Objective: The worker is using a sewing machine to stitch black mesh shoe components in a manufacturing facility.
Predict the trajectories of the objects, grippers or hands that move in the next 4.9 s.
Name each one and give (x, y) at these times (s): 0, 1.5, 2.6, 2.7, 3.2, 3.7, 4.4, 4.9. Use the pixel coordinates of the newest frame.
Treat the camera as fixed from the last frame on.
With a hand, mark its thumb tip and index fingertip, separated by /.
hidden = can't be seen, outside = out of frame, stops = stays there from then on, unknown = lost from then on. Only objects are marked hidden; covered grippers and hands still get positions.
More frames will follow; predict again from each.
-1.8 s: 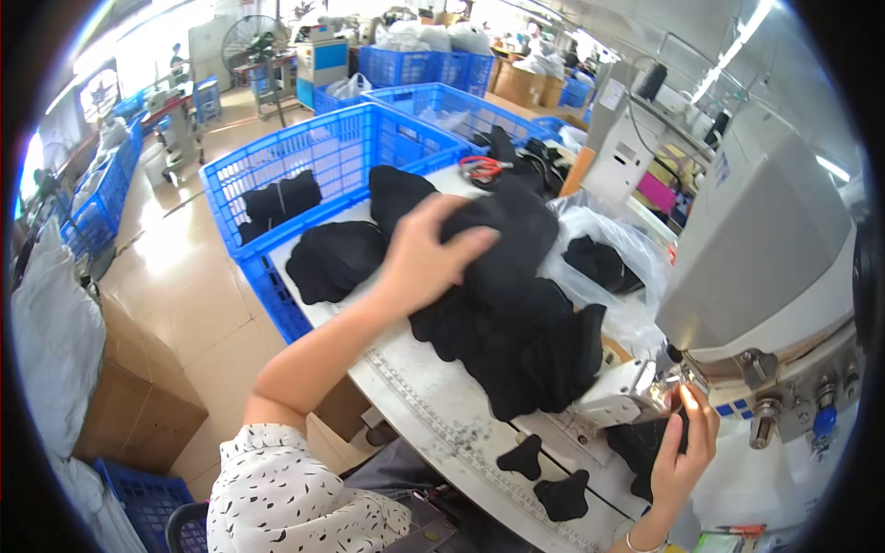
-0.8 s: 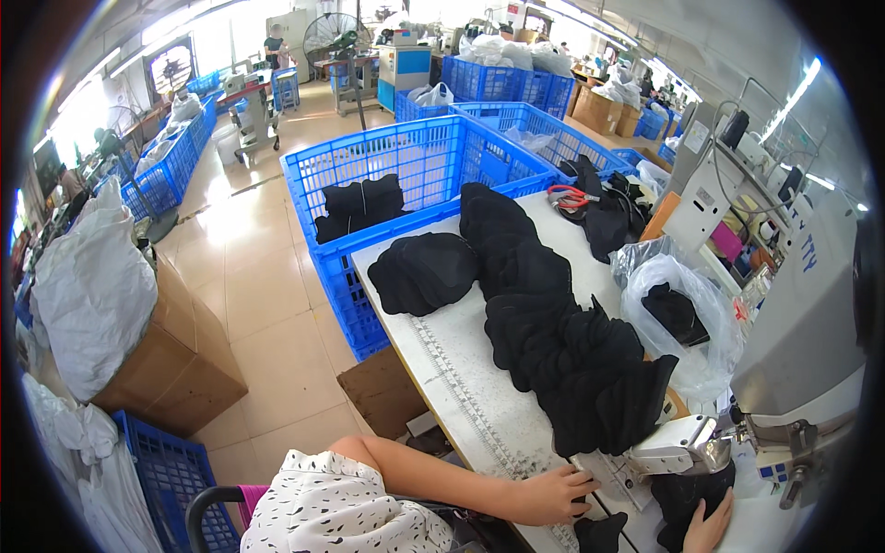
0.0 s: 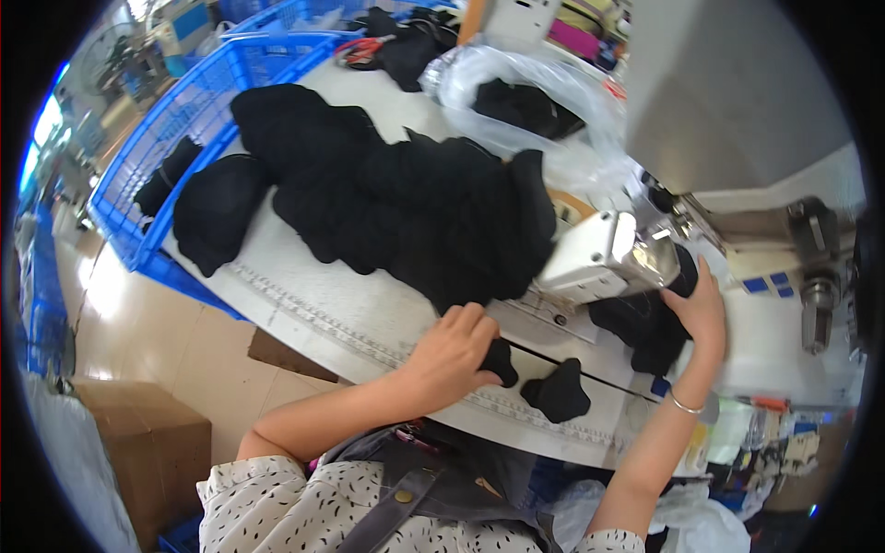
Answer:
black mesh shoe piece with chalk marks: (675, 276) (581, 346) (557, 362) (557, 362) (526, 350) (549, 344) (651, 275) (639, 272)
small black lobed patch: (498, 361) (564, 392) (553, 414) (553, 414) (549, 408) (550, 394) (610, 272) (608, 268)
left hand: (494, 379)/(494, 337) (532, 354)/(548, 309) (555, 404)/(561, 402) (555, 404)/(560, 402) (539, 379)/(552, 368) (545, 368)/(559, 355) (618, 233)/(618, 208) (608, 222)/(611, 225)
right hand: (666, 298)/(699, 257) (558, 410)/(574, 404) (555, 431)/(569, 432) (554, 432)/(569, 431) (556, 436)/(572, 428) (574, 406)/(585, 391) (641, 297)/(623, 298) (626, 296)/(615, 303)

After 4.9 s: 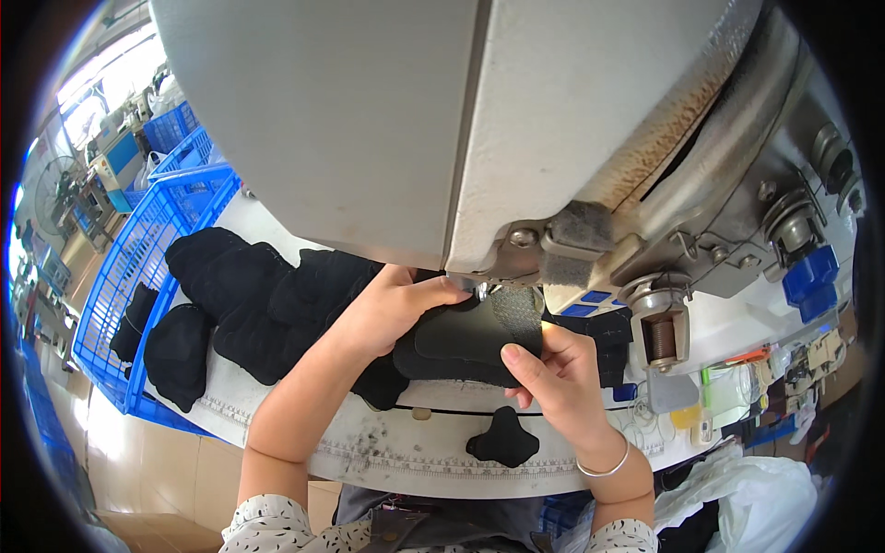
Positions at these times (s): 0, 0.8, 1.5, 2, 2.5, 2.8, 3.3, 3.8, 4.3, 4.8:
black mesh shoe piece with chalk marks: (473, 336) (470, 330) (474, 324) (474, 323) (468, 325) (466, 320) (477, 294) (480, 291) (454, 291) (452, 290)
small black lobed patch: (463, 335) (462, 325) (474, 325) (473, 325) (471, 318) (472, 312) hidden hidden hidden hidden
left hand: (462, 288)/(472, 287) (461, 287)/(472, 271) (467, 329)/(459, 300) (452, 323)/(456, 284) (453, 289)/(450, 268) (464, 265)/(461, 252) (486, 274)/(470, 269) (489, 270)/(486, 266) (399, 371)/(390, 385) (366, 541)/(349, 537)
right hand: (503, 348)/(502, 354) (504, 338)/(499, 349) (542, 330)/(545, 327) (510, 355)/(505, 330) (506, 359)/(500, 327) (503, 361)/(494, 329) (508, 339)/(508, 311) (500, 341)/(504, 307) stops

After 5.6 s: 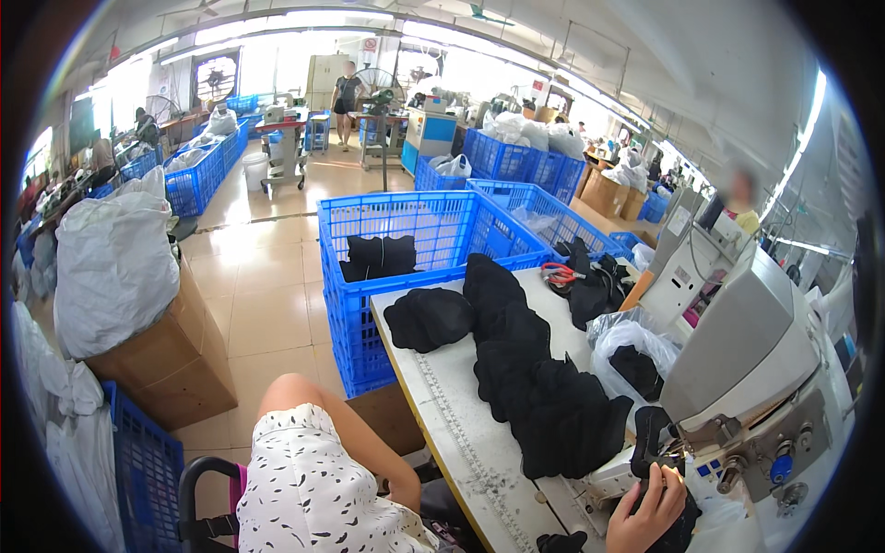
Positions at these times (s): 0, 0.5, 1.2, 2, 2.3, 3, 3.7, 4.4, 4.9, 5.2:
left hand: (371, 530)/(361, 513) (375, 537)/(365, 518) (635, 429)/(620, 462) (642, 434)/(640, 464) (649, 432)/(631, 460) (642, 415)/(627, 450) (655, 417)/(636, 451) (660, 446)/(635, 465) (658, 455)/(643, 469) (659, 451)/(645, 464)
right hand: (646, 480)/(658, 463) (646, 479)/(659, 464) (640, 488)/(658, 467) (637, 498)/(658, 474) (601, 551)/(622, 533) (600, 552)/(611, 536) (636, 474)/(651, 457) (640, 473)/(659, 461) (660, 476)/(660, 467) (659, 476)/(661, 466)

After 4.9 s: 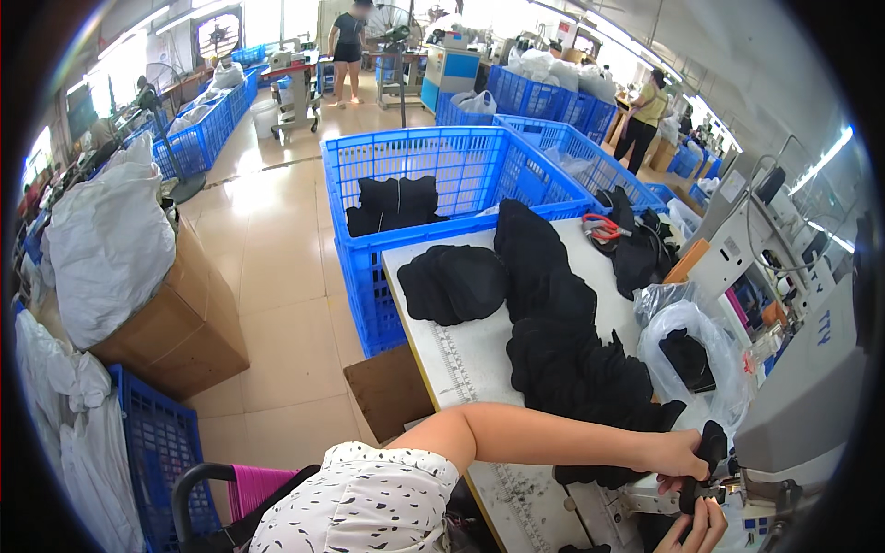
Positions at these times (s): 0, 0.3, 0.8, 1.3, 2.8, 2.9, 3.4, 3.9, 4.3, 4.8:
black mesh shoe piece with chalk marks: (704, 463) (705, 460) (704, 459) (703, 462) (688, 481) (688, 480) (688, 476) (686, 456) stops
small black lobed patch: hidden hidden hidden hidden (690, 473) (691, 473) (690, 471) (686, 446) (685, 451) (688, 458)
left hand: (701, 475)/(682, 487) (703, 470)/(685, 482) (702, 472)/(684, 482) (701, 468)/(682, 480) (699, 454)/(690, 468) (699, 453)/(692, 466) (702, 455)/(702, 461) (694, 466)/(680, 478) (697, 468)/(682, 480) (685, 465)/(680, 467)
right hand: (701, 506)/(704, 497) (700, 506)/(705, 496) (697, 507)/(705, 495) (692, 511)/(702, 497) (674, 512)/(698, 498) (675, 515)/(699, 499) stops

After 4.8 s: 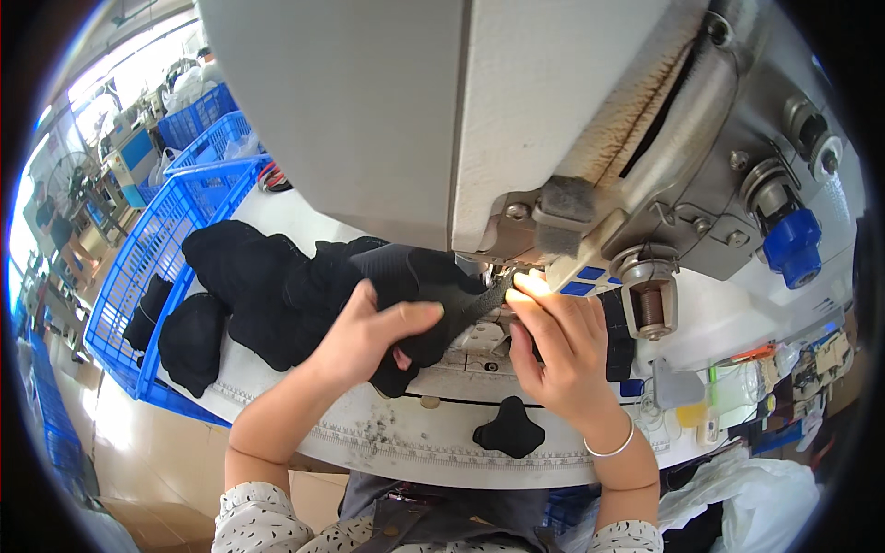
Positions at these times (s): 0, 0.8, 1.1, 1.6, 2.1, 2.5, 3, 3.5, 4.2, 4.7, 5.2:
black mesh shoe piece with chalk marks: (431, 293) (438, 313) (440, 317) (435, 313) (437, 296) (438, 280) (429, 278) (411, 295) (435, 333) (439, 330) (469, 339)
small black lobed patch: (442, 283) (458, 310) (461, 309) (461, 309) (458, 289) (469, 289) (453, 282) (438, 276) (433, 291) (438, 293) (453, 307)
left hand: (438, 297)/(445, 299) (483, 344)/(483, 328) (466, 335)/(475, 330) (477, 338)/(477, 343) (462, 310)/(466, 327) (467, 283)/(464, 312) (463, 279)/(466, 295) (482, 286)/(481, 299) (446, 316)/(451, 293) (450, 318)/(459, 298) (478, 333)/(483, 322)
right hand: (524, 328)/(518, 296) (521, 336)/(511, 301) (514, 359)/(508, 355) (515, 360)/(506, 355) (514, 343)/(502, 330) (514, 336)/(506, 315) (521, 328)/(515, 301) (524, 327)/(515, 301) (531, 327)/(518, 303) unknown

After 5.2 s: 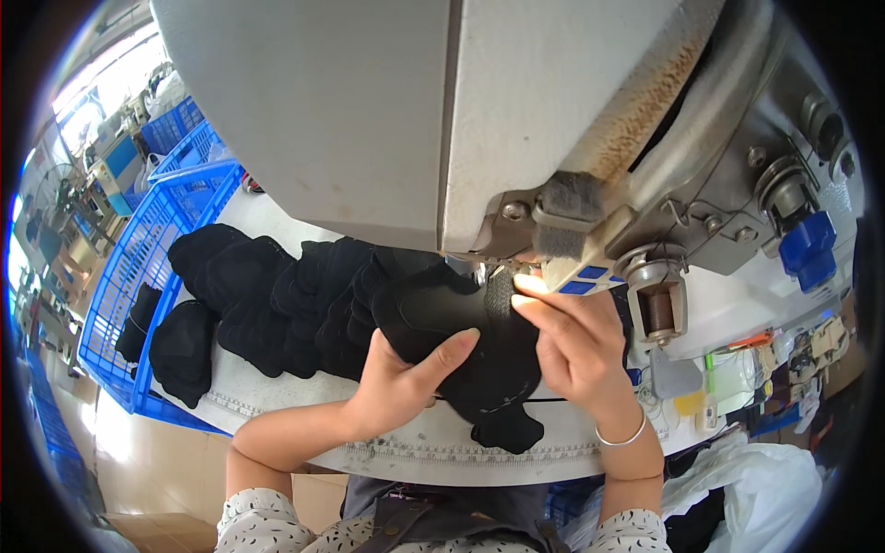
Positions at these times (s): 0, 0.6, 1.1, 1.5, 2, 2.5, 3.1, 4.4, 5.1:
black mesh shoe piece with chalk marks: (463, 339) (466, 338) (464, 332) (464, 328) stops
small black lobed patch: (445, 307) (445, 304) (446, 305) (447, 307) (448, 308) (447, 308) (446, 306) (453, 302) (446, 287)
left hand: (472, 333)/(476, 321) (454, 323)/(474, 317) (464, 329)/(475, 324) (472, 329)/(478, 321) (479, 333)/(482, 324) (481, 336)/(483, 324) (477, 338)/(479, 326) (492, 325)/(491, 322) (469, 290)/(474, 292)
right hand: (546, 325)/(528, 301) (520, 351)/(504, 329) (519, 348)/(502, 330) (520, 346)/(502, 330) (521, 347)/(500, 332) (522, 354)/(499, 336) (524, 346)/(506, 330) (536, 319)/(519, 309) (522, 340)/(504, 319)

